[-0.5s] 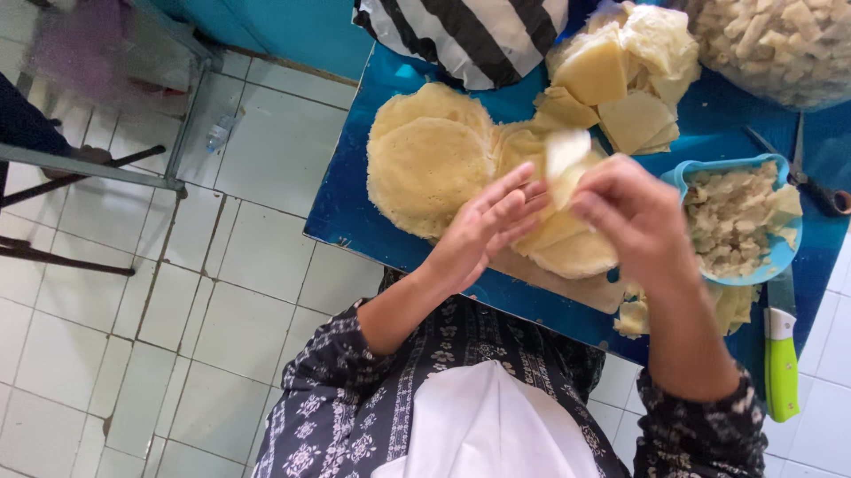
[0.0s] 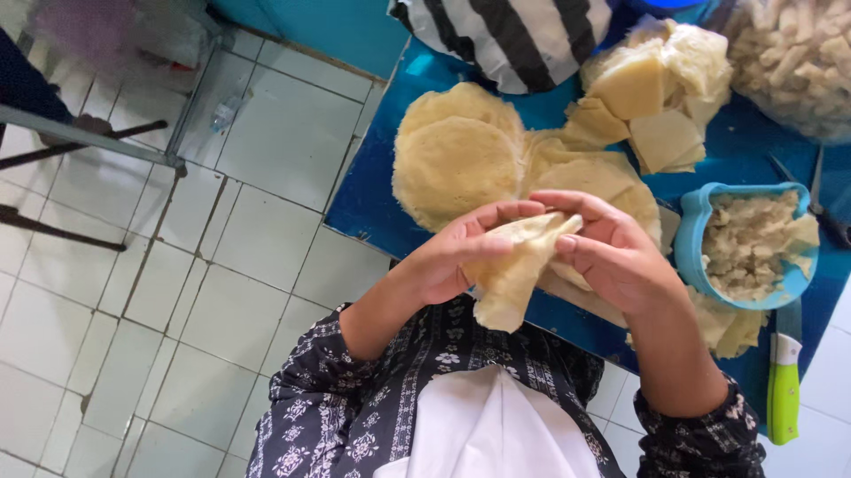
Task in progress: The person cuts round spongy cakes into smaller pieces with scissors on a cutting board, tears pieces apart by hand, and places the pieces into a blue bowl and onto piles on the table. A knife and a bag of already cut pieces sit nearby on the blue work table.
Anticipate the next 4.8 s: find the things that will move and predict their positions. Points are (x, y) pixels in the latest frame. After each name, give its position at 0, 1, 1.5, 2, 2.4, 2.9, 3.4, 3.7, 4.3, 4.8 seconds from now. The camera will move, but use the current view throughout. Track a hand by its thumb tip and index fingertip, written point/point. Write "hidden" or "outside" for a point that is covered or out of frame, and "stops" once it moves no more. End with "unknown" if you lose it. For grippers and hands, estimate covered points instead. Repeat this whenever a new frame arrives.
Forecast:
thin round yellow cake sheet: (516, 266) (459, 177) (454, 169) (454, 169) (454, 169) (454, 169) (454, 169) (454, 169) hidden hidden
thin round yellow cake sheet: (589, 183) (589, 183) (574, 199) (575, 222) (638, 213) (529, 257) (510, 276) (477, 224) (459, 176) (453, 171)
thin round yellow cake sheet: hidden hidden hidden hidden (569, 181) (550, 189) stops
left hand: (506, 249)/(536, 211) (434, 141)/(426, 116) (484, 206)/(483, 187) (528, 215)/(539, 203) (517, 189)/(536, 166) (493, 244)/(524, 224) (465, 273)/(482, 252) (440, 209)/(435, 209) (433, 157)/(415, 163) (425, 150)/(407, 140)
right hand: (563, 239)/(547, 196) (513, 140)/(511, 127) (563, 270)/(569, 248) (591, 230)/(593, 226) (685, 193)/(677, 195) (538, 293)/(532, 276) (542, 243)/(532, 232) (516, 179)/(510, 177) (491, 132)/(509, 138) (487, 133)/(506, 144)

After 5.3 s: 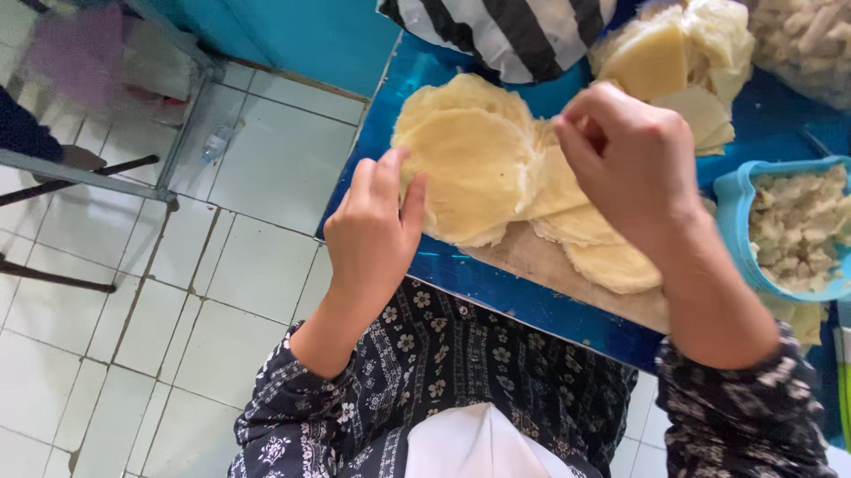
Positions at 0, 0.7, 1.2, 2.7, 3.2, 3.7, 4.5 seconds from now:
thin round yellow cake sheet: (555, 183) (588, 155) (545, 245) (464, 178) (470, 164) stops
thin round yellow cake sheet: hidden (585, 198) (585, 198) (585, 198) (585, 198) (588, 186) (519, 232)
left hand: (423, 176)/(404, 148) (503, 201)/(504, 184) (530, 229)/(537, 181) (445, 136)/(438, 109) (467, 160)/(469, 140) (466, 234)/(459, 221) (496, 227)/(524, 211)
right hand: (549, 139)/(564, 134) (596, 164)/(601, 163) (589, 209)/(579, 182) (513, 131)/(521, 135) (551, 141)/(564, 135) (563, 228)/(572, 215) (539, 306)/(536, 283)

